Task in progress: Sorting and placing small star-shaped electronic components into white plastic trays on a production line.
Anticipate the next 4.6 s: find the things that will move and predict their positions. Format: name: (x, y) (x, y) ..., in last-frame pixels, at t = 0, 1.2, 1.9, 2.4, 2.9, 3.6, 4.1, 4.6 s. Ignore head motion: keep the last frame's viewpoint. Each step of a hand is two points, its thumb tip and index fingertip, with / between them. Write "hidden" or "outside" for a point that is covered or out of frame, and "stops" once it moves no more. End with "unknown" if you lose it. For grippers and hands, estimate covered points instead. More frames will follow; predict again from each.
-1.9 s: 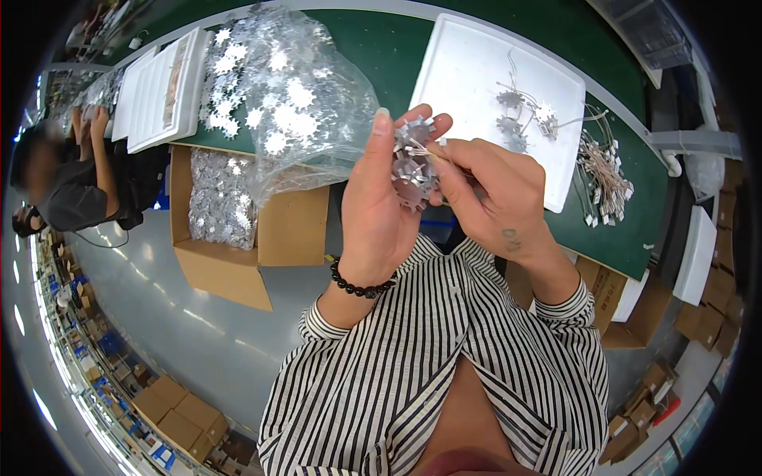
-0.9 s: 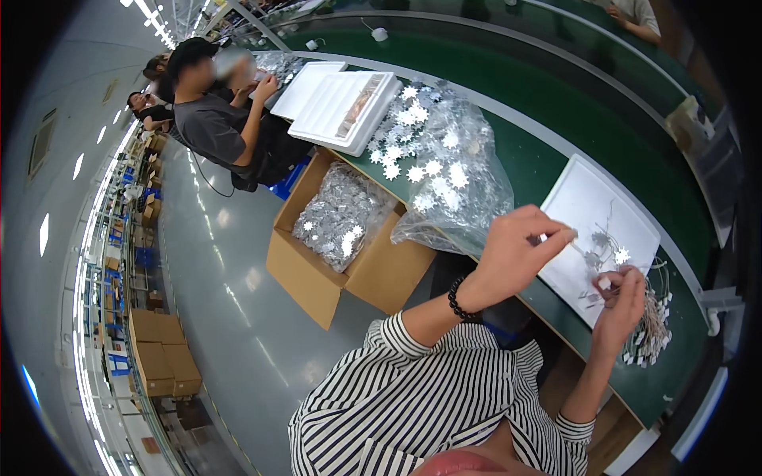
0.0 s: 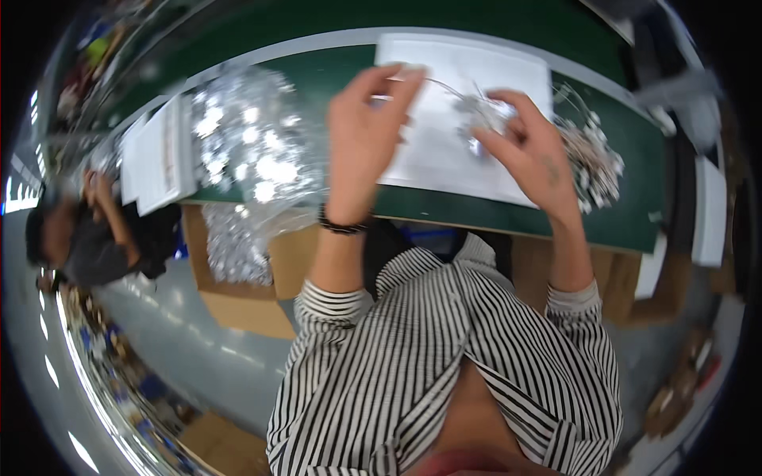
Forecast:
silver star plate: hidden (439, 143) (365, 149) (358, 150) (385, 159) (436, 142) (465, 133) hidden
silver star plate: hidden hidden (359, 205) (355, 210) hidden hidden (373, 109) (389, 139)
silver star plate: hidden hidden (360, 208) hidden hidden hidden hidden (389, 145)
small bunch of wires with white connectors: hidden hidden (383, 165) (395, 201) (403, 163) (430, 33) (456, 130) (433, 144)
left hand: (424, 85)/(419, 87) (407, 161)/(413, 137) (343, 168)/(351, 144) (341, 172)/(344, 150) (354, 176)/(362, 151) (284, 128)/(280, 120) (405, 102)/(397, 97) (338, 112)/(388, 92)
right hand: (493, 138)/(496, 116) (435, 130)/(438, 130) (400, 170)/(391, 158) (395, 173)/(386, 166) (403, 169)/(397, 163) (422, 50)/(412, 37) (459, 138)/(455, 132) (424, 158)/(427, 141)

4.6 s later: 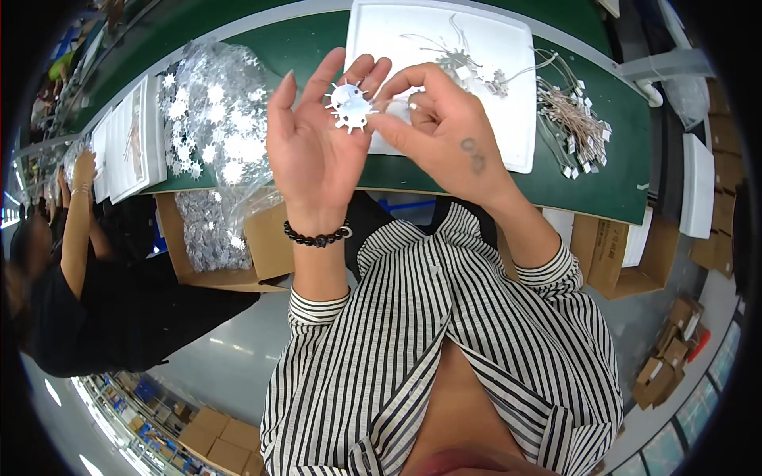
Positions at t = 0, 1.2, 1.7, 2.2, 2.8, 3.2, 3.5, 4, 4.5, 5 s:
silver star plate: (350, 105) (359, 121) (354, 131) (386, 121) (398, 45) (415, 83) stops
silver star plate: (350, 111) (326, 169) (333, 171) (347, 113) (366, 43) (366, 51) (361, 72) (353, 106) (347, 138) (352, 147)
small bunch of wires with white connectors: (399, 105) (381, 131) (369, 137) (457, 193) (506, 183) (489, 176) (498, 182) (442, 156) (378, 141) (368, 161)
left hand: (291, 80)/(346, 54) (357, 146)/(342, 113) (347, 153)/(340, 117) (379, 133)/(374, 116) (403, 39)/(392, 30) (409, 47)/(395, 40) (391, 39)/(369, 26) (436, 149)/(438, 144) (296, 124)/(353, 93) (312, 131)/(363, 98)
right hand: (391, 120)/(392, 102) (387, 142)/(383, 135) (386, 141)/(380, 135) (417, 150)/(411, 135) (494, 115)/(484, 88) (419, 90)/(417, 78) (453, 75)/(450, 46) (444, 73)/(433, 38) (402, 146)/(393, 148) (387, 171)/(382, 168)

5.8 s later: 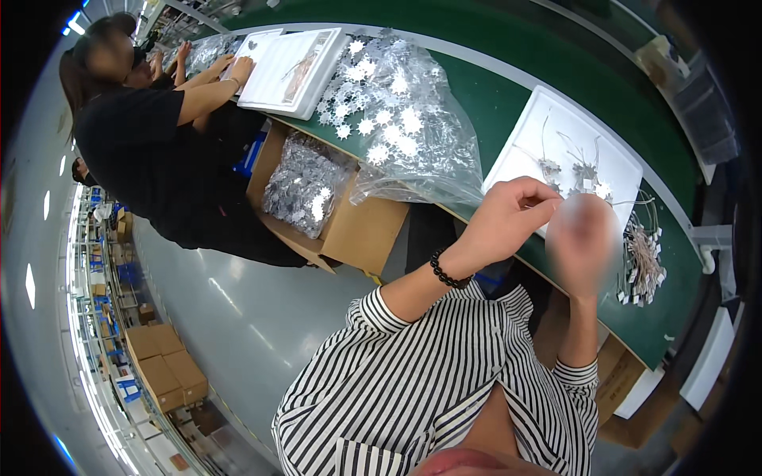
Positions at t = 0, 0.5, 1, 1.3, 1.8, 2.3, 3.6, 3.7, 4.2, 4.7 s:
clear plastic bag of star plates: (399, 117) (399, 117) (399, 117) (399, 117) (399, 117) (403, 122) (401, 116) (404, 119) (434, 113) (434, 113)
silver star plate: hidden hidden (599, 208) (606, 188) hidden hidden hidden hidden hidden hidden
handful of silver star plates: hidden hidden hidden hidden hidden hidden (406, 174) (400, 188) (508, 193) (546, 191)
bunch of wires with white connectors: hidden hidden hidden hidden hidden (712, 202) (555, 234) (563, 200) (552, 186) (570, 214)
left hand: (556, 203)/(559, 195) (596, 245)/(598, 233) (608, 219)/(606, 201) (606, 187)/(599, 169) (378, 178)/(377, 178) (419, 156)/(399, 130) (390, 151)/(395, 142) (386, 170)/(391, 162) (507, 173)/(519, 166) (547, 176)/(550, 161)
right hand: (556, 222)/(574, 200) (586, 252)/(605, 236) (596, 249)/(607, 239) (617, 240)/(625, 231) (659, 211)/(661, 207) (710, 209)/(707, 196) (558, 200)/(552, 192) (556, 199)/(550, 192) (565, 204)/(559, 200) (580, 206)/(587, 195)

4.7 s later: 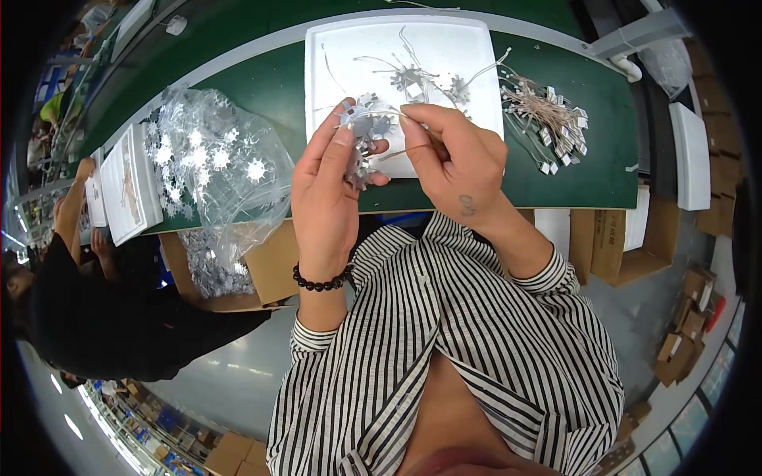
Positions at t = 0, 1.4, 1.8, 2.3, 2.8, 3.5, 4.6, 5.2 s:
handful of silver star plates: (361, 143) (348, 146) (339, 151) (344, 154) (356, 167) (344, 96) hidden (270, 40)
bunch of wires with white connectors: (399, 150) (389, 168) (378, 197) (390, 173) (438, 136) (453, 133) (415, 47) (423, 42)
single wire with white connector: (414, 4) (414, 4) (414, 4) (414, 4) (414, 4) (414, 4) hidden (305, 44)
left hand: (343, 131)/(349, 104) (345, 151)/(344, 121) (346, 152)/(341, 123) (352, 156)/(350, 129) (353, 141)/(355, 128) (383, 72)/(368, 67) (191, 71)/(189, 62) (287, 25)/(283, 29)
right hand: (408, 129)/(404, 114) (415, 129)/(400, 116) (402, 143)/(387, 132) (403, 147)/(392, 139) (412, 133)/(408, 125) (454, 101)/(443, 109) (412, 49)/(412, 32) (427, 46)/(417, 34)

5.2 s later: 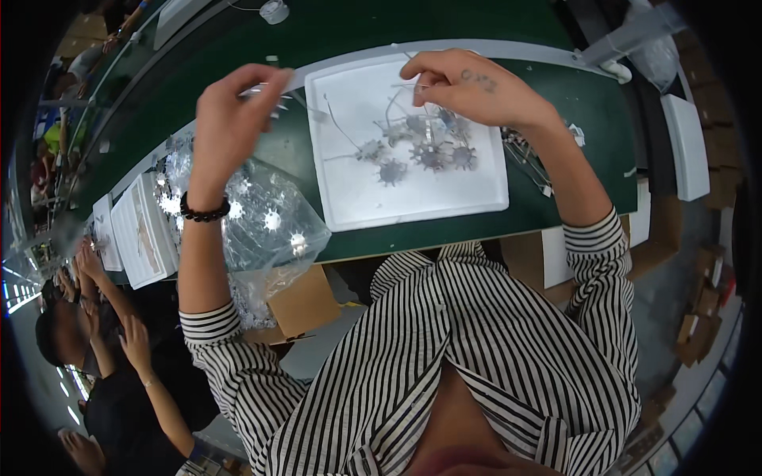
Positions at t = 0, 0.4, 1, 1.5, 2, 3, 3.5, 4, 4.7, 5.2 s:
handful of silver star plates: (269, 101) (364, 145) (335, 170) (325, 204) (327, 217) (318, 167) (315, 146) (315, 162) (323, 177) (344, 179)
bunch of wires with white connectors: (419, 88) (423, 105) (426, 127) (413, 169) (390, 177) hidden hidden (382, 132) hidden hidden
left hand: (284, 86)/(279, 87) (390, 121)/(380, 131) (339, 134)/(345, 123) (317, 171)/(317, 149) (327, 179)/(329, 159) (367, 138)/(361, 130) (313, 115)/(314, 105) (315, 155)/(295, 126) (351, 174)/(321, 129) (358, 176)/(345, 133)
right hand: (424, 93)/(413, 79) (420, 84)/(411, 75) (382, 136)/(365, 125) (387, 178)/(389, 175) (371, 184)/(376, 182) (409, 125)/(399, 116) (390, 103)/(387, 90) (376, 117)/(369, 119) (365, 161)/(354, 154) (380, 156)/(366, 148)

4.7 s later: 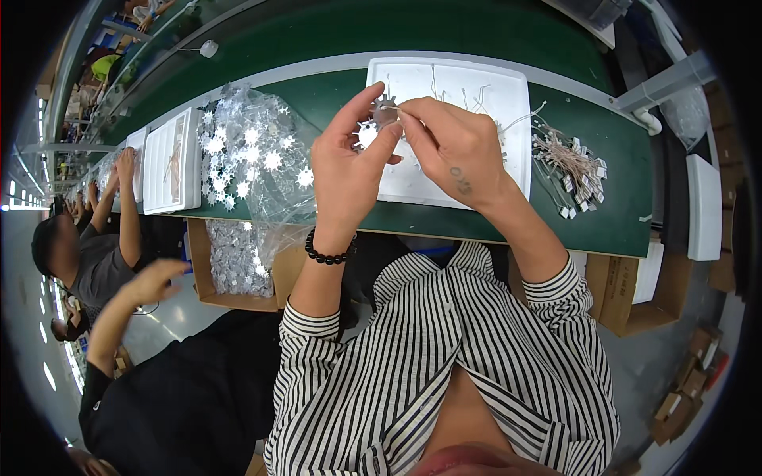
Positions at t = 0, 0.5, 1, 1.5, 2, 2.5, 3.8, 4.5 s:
handful of silver star plates: (374, 129) (390, 138) (394, 146) (406, 164) (296, 153) (419, 127) hidden (386, 149)
left hand: (399, 131)/(383, 90) (404, 138)/(401, 101) (399, 109)/(409, 104) (404, 123)/(412, 121) (290, 118)/(300, 121) (430, 90)/(426, 109) (437, 158)/(437, 147) (387, 147)/(371, 110)
right hand: (413, 126)/(406, 116) (426, 128)/(416, 117) (431, 120)/(422, 109) (419, 135)/(411, 104) (435, 117)/(431, 98) (438, 139)/(435, 97) (437, 47)/(405, 55) (455, 114)/(441, 109)

